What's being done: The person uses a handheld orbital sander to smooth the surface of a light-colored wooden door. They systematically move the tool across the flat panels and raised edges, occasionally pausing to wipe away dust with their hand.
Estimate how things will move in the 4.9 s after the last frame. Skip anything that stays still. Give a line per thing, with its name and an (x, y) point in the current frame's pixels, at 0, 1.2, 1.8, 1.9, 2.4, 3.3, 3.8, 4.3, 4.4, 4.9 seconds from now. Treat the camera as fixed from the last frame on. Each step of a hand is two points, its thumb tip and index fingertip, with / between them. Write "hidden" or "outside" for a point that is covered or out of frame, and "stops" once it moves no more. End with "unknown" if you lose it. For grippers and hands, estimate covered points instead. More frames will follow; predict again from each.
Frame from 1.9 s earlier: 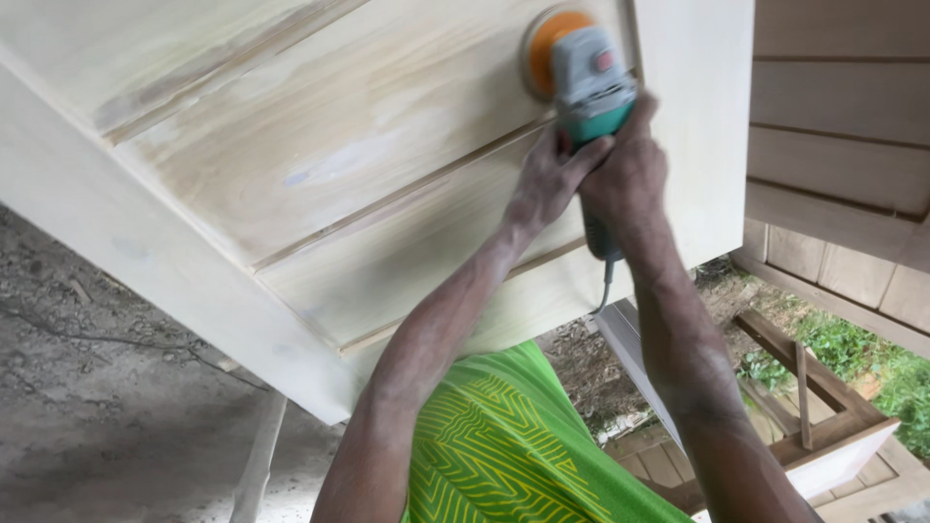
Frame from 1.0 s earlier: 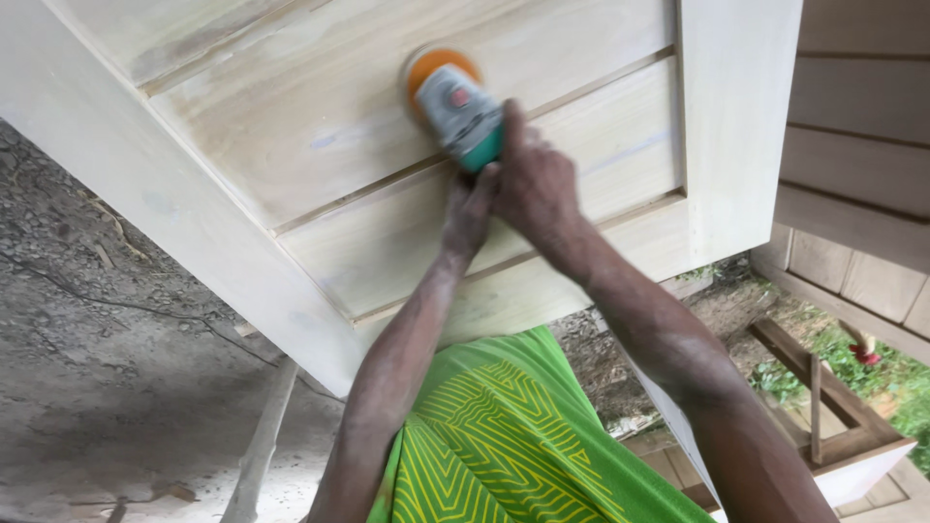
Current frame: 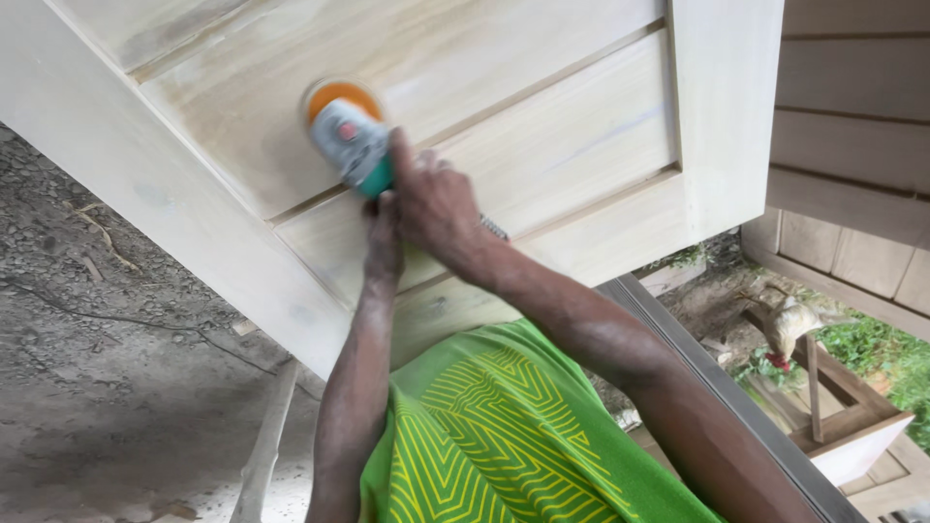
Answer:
teal and gray corded sander with orange disc: (372, 171) (385, 160) (526, 103) (562, 81) (561, 94) (419, 132) (337, 154) (291, 105) (285, 98) (263, 52)
left hand: (389, 192)/(405, 170) (399, 185)/(413, 166) (537, 122)/(546, 112) (570, 101)/(571, 98) (558, 123)/(557, 107) (423, 162)/(430, 146) (336, 180)/(353, 159) (279, 134)/(321, 125) (272, 124)/(316, 117) (245, 79)/(297, 70)
right hand: (393, 196)/(408, 126) (405, 183)/(422, 116) (523, 126)/(563, 61) (546, 100)/(598, 44) (530, 114)/(591, 71) (391, 161)/(431, 104) (322, 183)/(351, 121) (283, 136)/(303, 68) (277, 124)/(297, 57) (254, 81)/(278, 2)

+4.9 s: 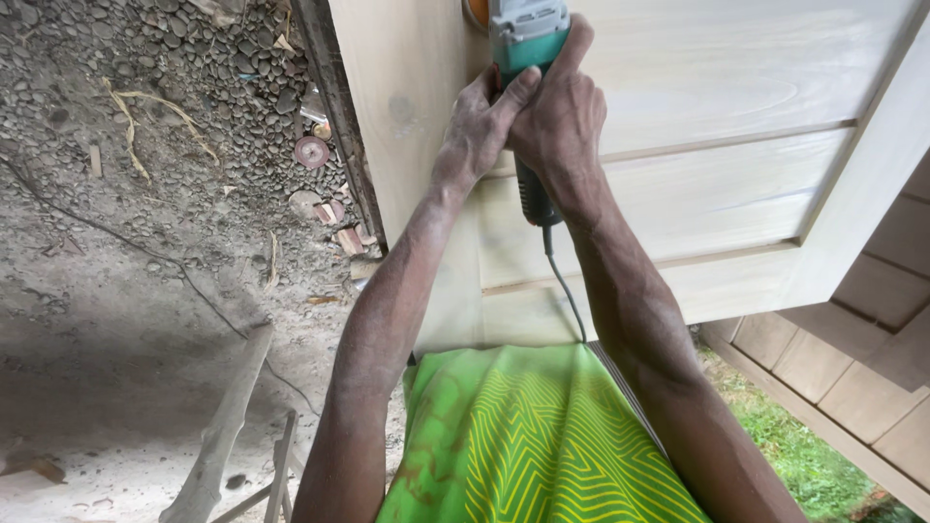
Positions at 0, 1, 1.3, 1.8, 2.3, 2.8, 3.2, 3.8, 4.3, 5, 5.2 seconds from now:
teal and gray corded sander with orange disc: (529, 58) (643, 80) (559, 83) (755, 83) (810, 87) (818, 110) (794, 166) (601, 197) (511, 219) (500, 192) (498, 174)
left hand: (530, 81)/(526, 80) (634, 105)/(616, 105) (581, 103)/(574, 96) (573, 87)/(529, 9) (604, 122)/(582, 36) (558, 104)/(509, 29) (557, 133)/(503, 72) (595, 221)/(580, 213) (515, 241)/(509, 217) (502, 214)/(500, 196) (500, 202)/(499, 186)
right hand: (497, 78)/(572, 24) (601, 95)/(684, 64) (554, 112)/(615, 63) (717, 104)/(809, 59) (776, 97)/(853, 68) (782, 127)/(865, 99) (756, 175)/(827, 159) (572, 211)/(637, 182) (488, 235)/(543, 197) (480, 210)/(535, 173) (477, 193)/(535, 156)

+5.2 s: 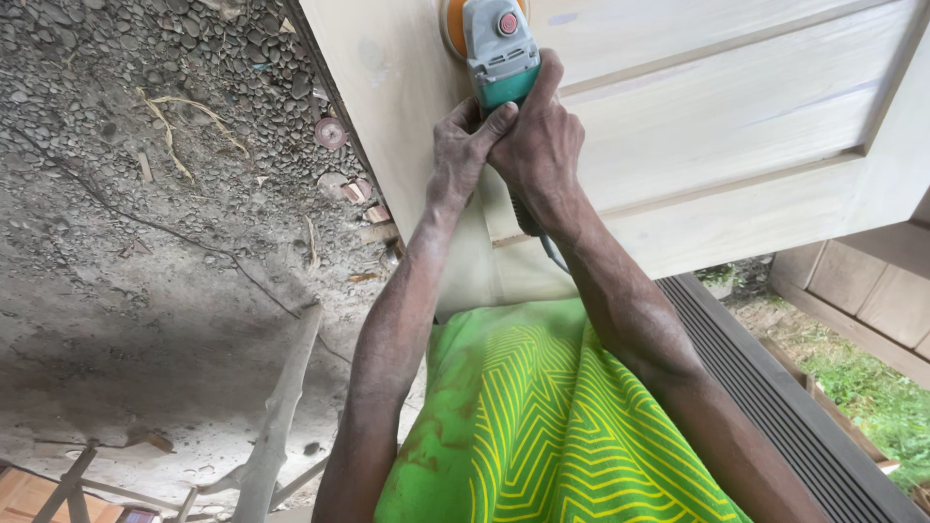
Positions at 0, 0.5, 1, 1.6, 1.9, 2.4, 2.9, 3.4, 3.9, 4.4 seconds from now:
teal and gray corded sander with orange disc: (507, 87) (510, 143) (495, 100) (584, 123) (680, 87) (612, 96) (768, 41) (699, 59) (696, 241) (738, 414)
left hand: (511, 114)/(511, 104) (512, 166)/(509, 153) (500, 124)/(501, 112) (514, 163)/(507, 153) (455, 58)/(446, 23) (482, 39)/outside (593, 63)/(609, 5) (520, 88)/(477, 22) (520, 276)/(509, 265) (528, 300)/(522, 242)
right hand: (488, 114)/(544, 59) (488, 169)/(543, 117) (483, 129)/(537, 75) (567, 154)/(631, 107) (640, 111)/(721, 73) (600, 131)/(656, 74) (731, 66)/(818, 26) (661, 95)/(738, 48) (656, 271)/(700, 212) (744, 433)/(738, 378)

